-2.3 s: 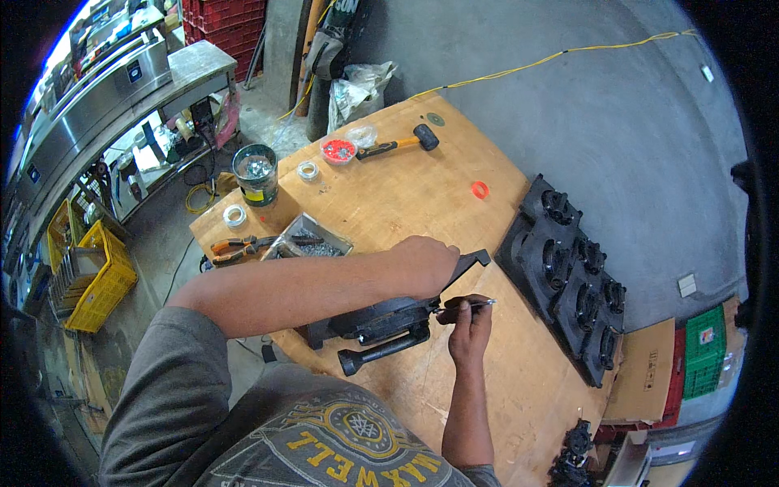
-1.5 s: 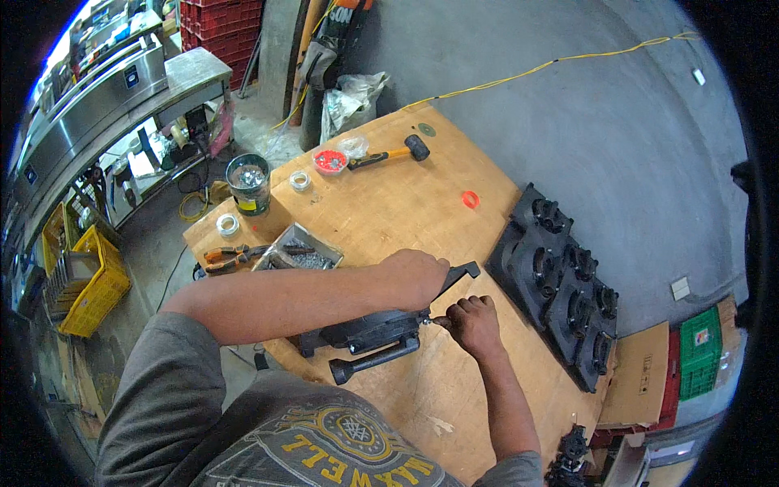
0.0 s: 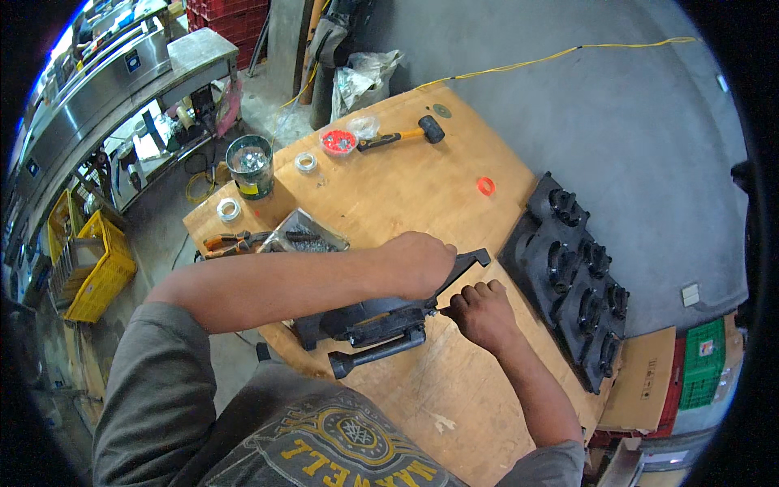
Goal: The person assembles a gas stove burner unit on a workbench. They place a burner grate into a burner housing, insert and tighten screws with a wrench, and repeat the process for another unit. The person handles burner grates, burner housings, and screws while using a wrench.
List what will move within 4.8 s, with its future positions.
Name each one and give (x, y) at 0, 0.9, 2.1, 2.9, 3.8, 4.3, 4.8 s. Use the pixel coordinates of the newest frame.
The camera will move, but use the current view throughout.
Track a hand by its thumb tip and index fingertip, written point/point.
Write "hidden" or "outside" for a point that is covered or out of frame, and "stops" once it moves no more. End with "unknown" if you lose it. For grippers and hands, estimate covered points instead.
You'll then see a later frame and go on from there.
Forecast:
black cast-iron stove burner unit: (372, 317) (372, 311) (376, 310) (461, 355) (468, 363) (475, 369) (471, 369)
metal wrench with dark grip: (463, 313) (460, 310) (473, 326) (457, 409) (439, 408) (455, 413) (457, 407)
left hand: (430, 276)/(433, 262) (428, 266)/(431, 256) (438, 290)/(440, 271) (501, 321)/(487, 299) (472, 351)/(461, 365) (485, 361)/(474, 367) (481, 359)/(471, 365)
right hand: (451, 313)/(458, 307) (445, 311)/(460, 309) (457, 327)/(471, 327) (451, 411)/(455, 395) (433, 415)/(451, 393) (466, 400)/(456, 391) (453, 394)/(465, 390)

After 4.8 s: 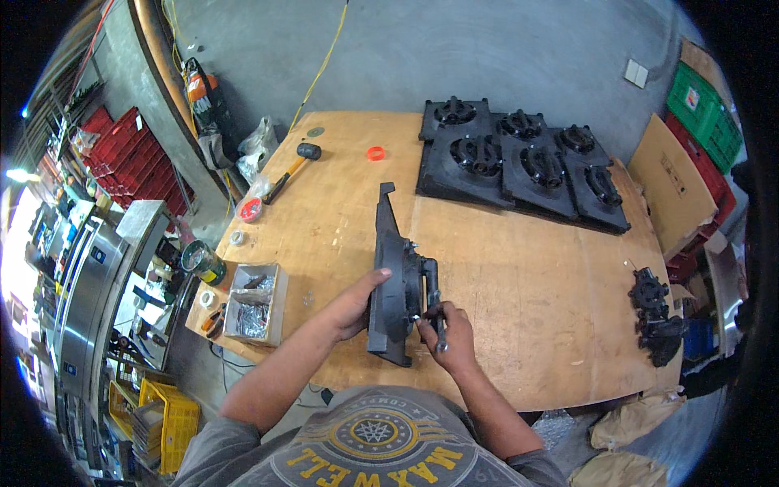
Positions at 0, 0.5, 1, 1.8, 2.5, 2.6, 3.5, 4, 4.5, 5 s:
black cast-iron stove burner unit: (397, 282) (402, 276) (419, 278) (415, 279) (415, 277) stops
metal wrench with dark grip: (439, 330) (445, 319) (464, 321) (445, 325) (446, 339) (446, 336) (438, 360) (456, 282) (444, 359) (461, 296)
left hand: (386, 267)/(404, 282) (402, 300)/(409, 292) (423, 297)/(426, 290) (418, 297)/(422, 291) (420, 301)/(425, 291) (419, 300)/(423, 290) (424, 298)/(427, 291) stops
right hand: (422, 319)/(437, 311) (437, 306)/(431, 318) (443, 317)/(452, 312) (433, 313)/(436, 311) (434, 324)/(437, 316) (433, 324)/(437, 315) (431, 349)/(431, 332) (442, 286)/(445, 293) (434, 351)/(432, 336) (446, 296)/(447, 293)

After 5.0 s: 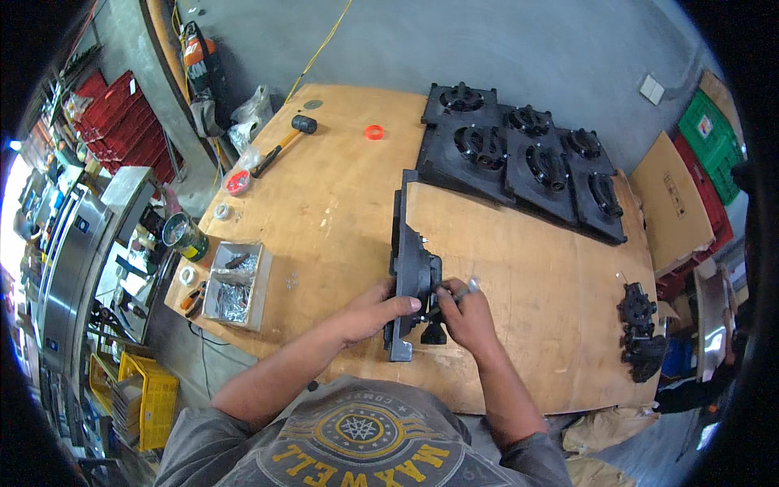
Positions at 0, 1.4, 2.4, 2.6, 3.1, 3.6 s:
metal wrench with dark grip: (454, 297) (451, 344) (425, 360) (422, 358) (448, 303) (459, 341)
right hand: (438, 296)/(439, 293) (439, 332)/(440, 321) (413, 360)/(419, 336) (412, 359)/(414, 339) (434, 301)/(436, 290) (447, 328)/(443, 321)

